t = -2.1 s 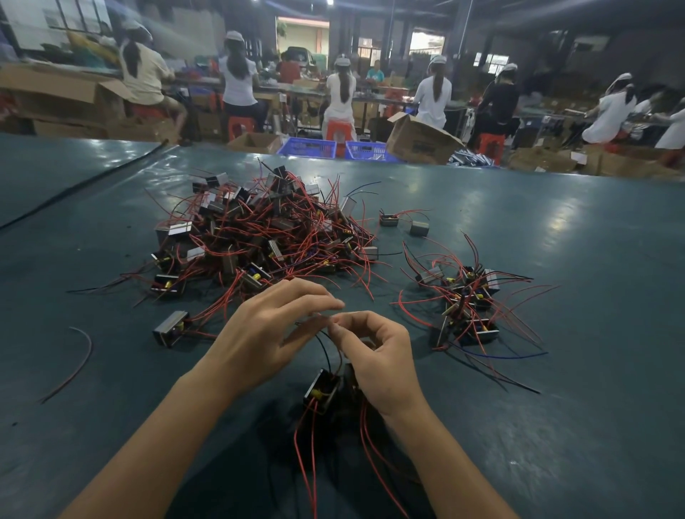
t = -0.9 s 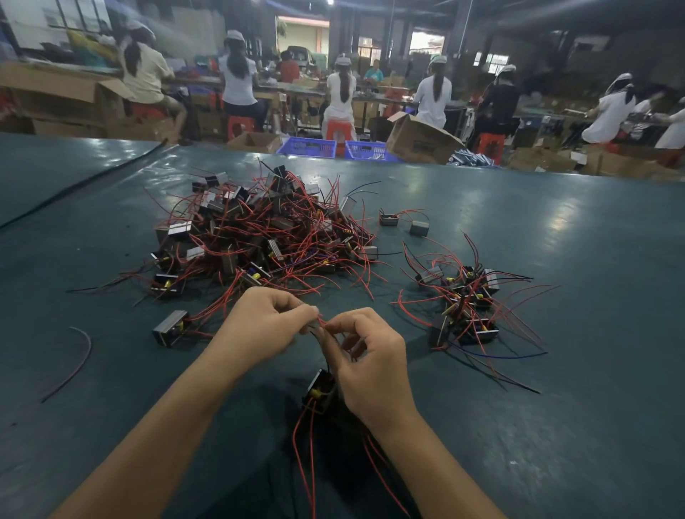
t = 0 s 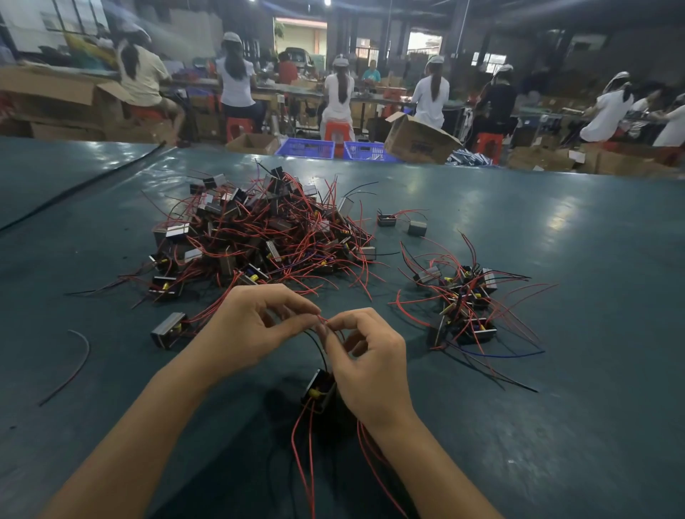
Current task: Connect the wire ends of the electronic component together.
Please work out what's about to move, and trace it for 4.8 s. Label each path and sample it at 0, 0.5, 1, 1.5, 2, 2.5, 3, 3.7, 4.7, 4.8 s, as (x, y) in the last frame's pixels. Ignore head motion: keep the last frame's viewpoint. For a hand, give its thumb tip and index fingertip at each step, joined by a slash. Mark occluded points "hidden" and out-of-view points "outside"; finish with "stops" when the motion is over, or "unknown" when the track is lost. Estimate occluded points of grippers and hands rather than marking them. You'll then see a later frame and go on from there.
left hand: (318, 320)/(321, 311) (310, 307)/(311, 330) (322, 318)/(322, 315) (318, 313)/(313, 319) (326, 313)/(314, 320) (325, 316)/(323, 312) (315, 307)/(312, 320) (326, 317)/(324, 318) (302, 326)/(308, 323) (304, 326)/(305, 327)
right hand: (318, 326)/(324, 329) (317, 329)/(326, 330) (320, 326)/(329, 327) (316, 327)/(326, 329) (329, 326)/(337, 329) (325, 324)/(331, 327) (322, 326)/(330, 329) (325, 323)/(334, 325) (335, 319)/(337, 319) (337, 317)/(338, 319)

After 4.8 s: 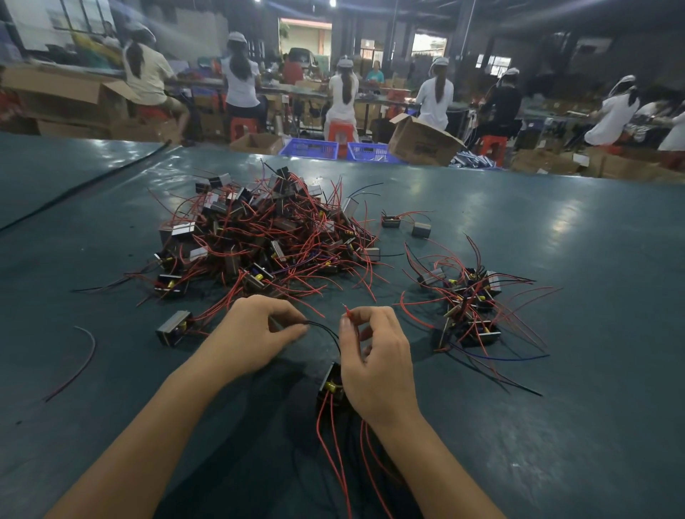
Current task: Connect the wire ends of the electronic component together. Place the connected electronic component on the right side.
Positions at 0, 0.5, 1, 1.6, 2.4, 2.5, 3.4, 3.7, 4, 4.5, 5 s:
black electronic component with red and black wires: (333, 384) (332, 386) (330, 384) (332, 385) (328, 383) (329, 383) (330, 390) (336, 378) (371, 334) (452, 289) (457, 291)
left hand: (308, 326)/(310, 327) (319, 308)/(317, 322) (321, 305)/(319, 324) (323, 301)/(312, 321) (334, 315)/(336, 311) (332, 313)/(330, 310) (324, 297)/(303, 336) (305, 274)/(303, 326) (304, 295)/(284, 335) (285, 280)/(283, 285) (207, 297)/(208, 278)
right hand: (341, 317)/(342, 320) (323, 325)/(325, 323) (329, 322)/(329, 327) (328, 322)/(329, 329) (331, 325)/(331, 323) (330, 324)/(329, 324) (329, 329)/(328, 328) (347, 313)/(348, 317) (403, 279)/(400, 292) (498, 241)/(500, 233) (363, 300)/(376, 268)

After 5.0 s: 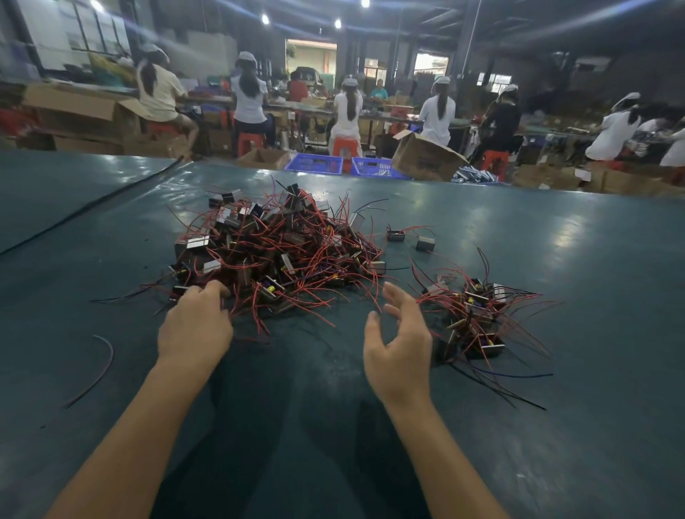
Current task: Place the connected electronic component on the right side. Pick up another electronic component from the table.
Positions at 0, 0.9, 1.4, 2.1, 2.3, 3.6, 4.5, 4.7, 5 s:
black electronic component with red and black wires: (195, 330) (319, 343) (321, 333) (333, 349) (349, 377) (336, 369) (337, 369) (336, 375) (336, 377)
left hand: (221, 308)/(221, 290) (308, 322)/(315, 321) (315, 315)/(322, 330) (293, 305)/(302, 302) (338, 340)/(345, 336) (329, 321)/(335, 329) (337, 322)/(346, 324) (316, 307)/(339, 315) (321, 306)/(344, 318)
right hand: (371, 312)/(383, 282) (327, 336)/(322, 334) (322, 339)/(323, 320) (353, 328)/(349, 311) (353, 324)/(345, 320) (349, 331)/(347, 345) (356, 325)/(352, 338) (365, 320)/(358, 330) (359, 323)/(355, 335)

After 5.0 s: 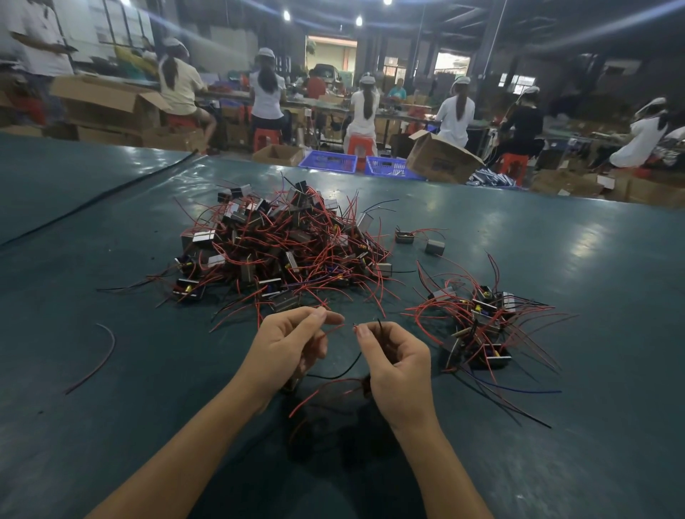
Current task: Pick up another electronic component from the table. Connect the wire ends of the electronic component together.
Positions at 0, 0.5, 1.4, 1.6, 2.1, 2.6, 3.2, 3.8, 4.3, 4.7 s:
black electronic component with red and black wires: (330, 382) (349, 390) (319, 373) (315, 373) (310, 379) (292, 383) (279, 385) (298, 368) (300, 359) (293, 352)
left hand: (320, 307)/(343, 321) (348, 329)/(351, 329) (339, 332)/(343, 337) (329, 323)/(333, 330) (337, 341)/(342, 347) (331, 339)/(333, 356) (328, 339)/(325, 362) (331, 340)/(332, 351) (340, 347)/(339, 352) (332, 335)/(334, 341)
right hand: (358, 327)/(353, 339) (354, 329)/(348, 330) (353, 342)/(346, 321) (333, 346)/(338, 332) (340, 343)/(335, 340) (340, 344)/(331, 338) (336, 347)/(329, 340) (338, 342)/(334, 347) (349, 329)/(362, 373) (345, 340)/(339, 335)

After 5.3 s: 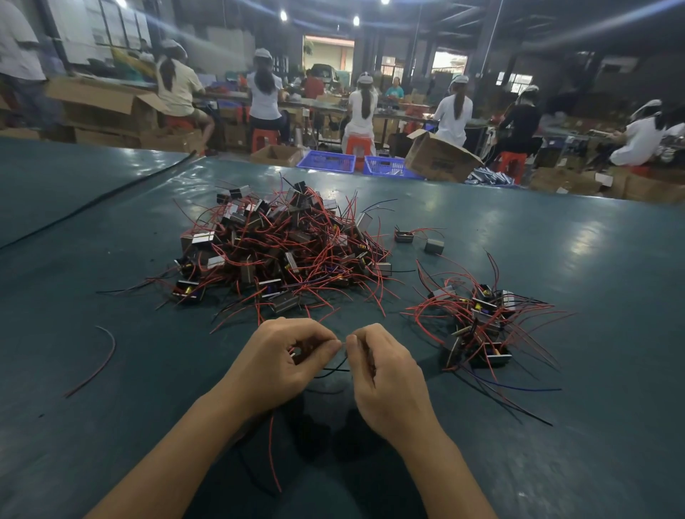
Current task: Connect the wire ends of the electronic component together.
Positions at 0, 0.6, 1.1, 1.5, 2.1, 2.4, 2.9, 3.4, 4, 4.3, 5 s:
black electronic component with red and black wires: (296, 355) (294, 352) (293, 354) (296, 357) (293, 354) (296, 358) (298, 361) (294, 357) (310, 358) (311, 363) (314, 351)
left hand: (340, 342)/(339, 349) (334, 335)/(335, 342) (334, 339)/(333, 348) (338, 346)/(339, 352) (331, 340)/(334, 346) (336, 348)/(339, 355) (339, 349)/(340, 357) (335, 346)/(339, 353) (302, 302)/(312, 292) (309, 304)/(320, 298) (281, 287)/(289, 284)
right hand: (346, 338)/(351, 356) (345, 338)/(339, 338) (341, 342)/(344, 346) (347, 336)/(353, 369) (339, 341)/(337, 346) (344, 338)/(347, 356) (355, 330)/(361, 375) (346, 336)/(342, 352) (332, 338)/(331, 346) (333, 342)/(335, 332) (339, 339)/(334, 332)

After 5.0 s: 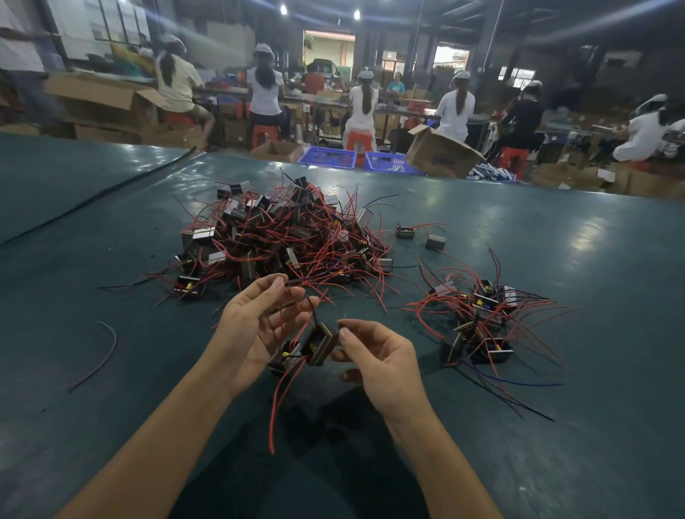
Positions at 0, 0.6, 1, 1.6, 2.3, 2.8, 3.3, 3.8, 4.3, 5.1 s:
black electronic component with red and black wires: (316, 346) (312, 373) (315, 391) (322, 396) (316, 390) (320, 388) (321, 388) (328, 380) (343, 383) (360, 388)
left hand: (283, 281)/(290, 279) (314, 303)/(316, 296) (334, 321)/(337, 308) (343, 357)/(353, 348) (338, 332)/(340, 336) (323, 315)/(333, 315) (319, 326)/(305, 263) (341, 328)/(345, 304) (351, 348)/(354, 313) (340, 325)/(344, 340)
right hand: (340, 334)/(335, 327) (356, 330)/(361, 320) (360, 328)/(354, 327) (351, 355)/(360, 366) (359, 363)/(362, 371) (366, 348)/(365, 358) (331, 350)/(334, 357) (337, 344)/(340, 343) (355, 335)/(355, 328) (356, 328)/(353, 332)

